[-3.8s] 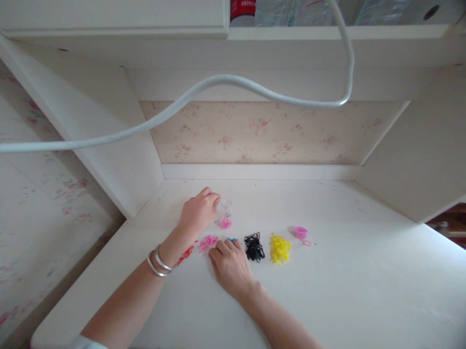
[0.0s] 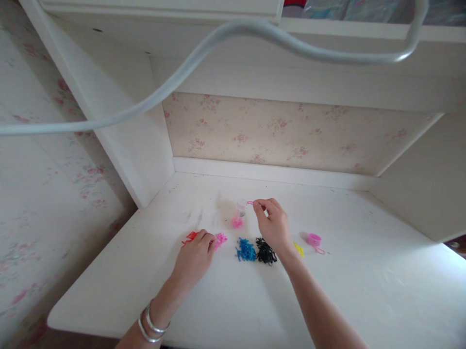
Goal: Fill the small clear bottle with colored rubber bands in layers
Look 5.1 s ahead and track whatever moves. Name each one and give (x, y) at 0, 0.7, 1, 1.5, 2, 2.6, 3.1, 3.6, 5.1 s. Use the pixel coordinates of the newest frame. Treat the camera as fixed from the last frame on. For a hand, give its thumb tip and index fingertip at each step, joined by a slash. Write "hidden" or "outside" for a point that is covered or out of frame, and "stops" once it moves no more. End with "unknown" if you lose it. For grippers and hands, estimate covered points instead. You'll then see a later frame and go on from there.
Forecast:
pink rubber band: hidden hidden (217, 238) (244, 204) (243, 202) hidden hidden hidden hidden
left hand: (214, 240)/(214, 245) (215, 240)/(216, 245) (220, 237)/(221, 242) (241, 201)/(241, 204) (240, 198)/(242, 201) (231, 205)/(233, 207) (211, 251)/(210, 254) (209, 261)/(211, 266) (210, 248)/(211, 250)
right hand: (257, 204)/(252, 206) (251, 221)/(245, 222) (237, 249)/(231, 253) (230, 264)/(232, 273) (230, 265)/(232, 273) (231, 261)/(233, 268) (230, 244)/(231, 247) (213, 244)/(215, 247) (251, 202)/(246, 202)

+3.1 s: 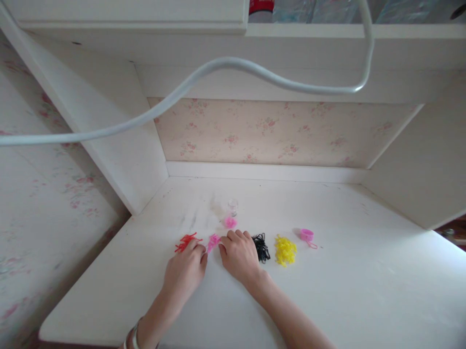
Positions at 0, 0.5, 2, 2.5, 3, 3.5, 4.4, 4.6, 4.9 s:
pink rubber band: hidden hidden hidden (212, 231) (235, 198) hidden hidden hidden hidden
left hand: (204, 252)/(203, 256) (202, 263)/(204, 267) (203, 249)/(204, 251) (207, 230)/(208, 233) (232, 197)/(232, 199) (225, 199)/(228, 202) (210, 244)/(210, 246) (209, 241)/(210, 246) (209, 240)/(209, 247)
right hand: (222, 245)/(223, 248) (205, 246)/(208, 249) (240, 201)/(236, 202) (214, 252)/(213, 255) (216, 253)/(213, 253) (213, 249)/(211, 250) (243, 200)/(239, 201) (239, 198)/(236, 199) (236, 212)/(232, 212)

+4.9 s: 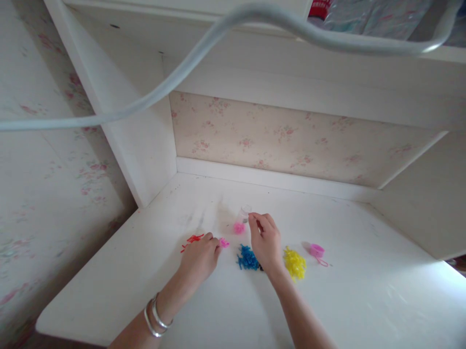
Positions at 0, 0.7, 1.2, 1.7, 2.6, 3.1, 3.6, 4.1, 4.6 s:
small clear bottle: (242, 220) (242, 220) (242, 220) (242, 220) (242, 215) (228, 202) (231, 202) (239, 218) (238, 219)
pink rubber band: hidden hidden (226, 241) (240, 223) hidden hidden hidden hidden hidden
pink rubber band: hidden hidden hidden hidden hidden hidden hidden (259, 217) (243, 205)
left hand: (219, 245)/(217, 251) (220, 239)/(222, 246) (228, 235)/(229, 240) (242, 217)/(239, 217) (245, 209)/(238, 197) (243, 193)/(228, 183) (238, 196)/(234, 185) (245, 221)/(242, 199) (242, 229)/(241, 203)
right hand: (252, 219)/(246, 218) (223, 256)/(228, 258) (222, 253)/(224, 251) (224, 248)/(225, 252) (232, 246)/(231, 252) (240, 244)/(239, 250) (253, 236)/(247, 241) (267, 219)/(260, 216) (250, 208)/(245, 205)

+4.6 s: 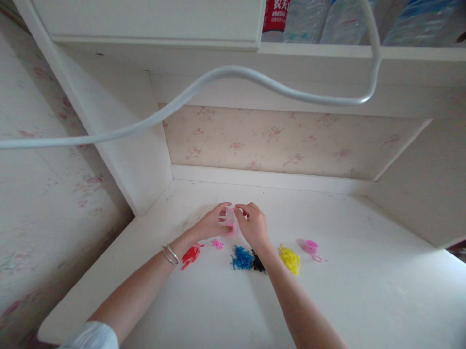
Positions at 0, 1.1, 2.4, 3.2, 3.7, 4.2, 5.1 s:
left hand: (233, 229)/(231, 205) (209, 246)/(212, 249) (228, 204)/(228, 206) (217, 222)/(220, 223) (217, 246)/(215, 251) stops
right hand: (238, 208)/(233, 207) (223, 250)/(223, 253) (221, 255)/(222, 259) (225, 253)/(225, 260) (238, 235)/(233, 240) (237, 208)/(234, 210) (235, 208)/(232, 210)

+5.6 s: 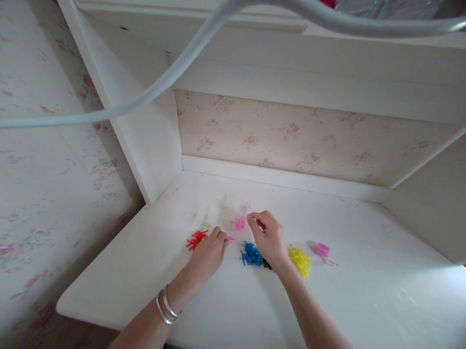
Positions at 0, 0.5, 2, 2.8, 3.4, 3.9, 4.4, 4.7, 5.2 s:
pink rubber band: hidden hidden hidden hidden hidden hidden (230, 239) (233, 233) (245, 204)
left hand: (227, 239)/(228, 244) (228, 234)/(230, 238) (246, 202)/(249, 197) (231, 241)/(229, 243) (224, 241)/(227, 243) (227, 245)/(226, 246) (225, 239)/(226, 240) (227, 230)/(228, 232) (242, 201)/(242, 201)
right hand: (251, 217)/(246, 220) (240, 248)/(239, 250) (241, 248)/(240, 254) (263, 216)/(257, 215) (252, 202)/(247, 202) (253, 201)/(248, 201) (249, 237)/(243, 240) (237, 250)/(237, 253) (237, 250)/(238, 255)

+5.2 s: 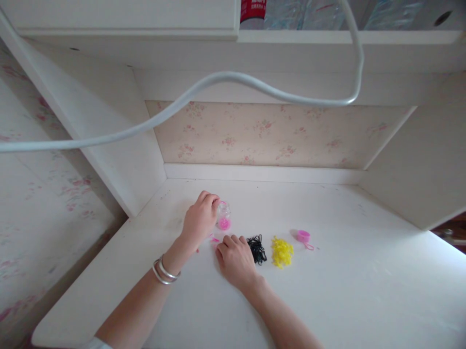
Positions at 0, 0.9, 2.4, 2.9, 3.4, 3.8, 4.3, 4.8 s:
pink rubber band: hidden hidden hidden hidden hidden (228, 219) (224, 200) (222, 203)
left hand: (217, 201)/(219, 201) (206, 223)/(208, 225) (203, 230)/(205, 231) (210, 211)/(213, 213) (219, 203)/(222, 205) (208, 213)/(211, 216) (209, 234)/(210, 238) (209, 232)/(211, 235)
right hand: (220, 250)/(221, 254) (220, 247)/(221, 253) (230, 218)/(227, 217) (218, 240)/(219, 244) (221, 239)/(220, 242) (232, 221)/(228, 220) (231, 200)/(227, 200) (228, 201)/(224, 202)

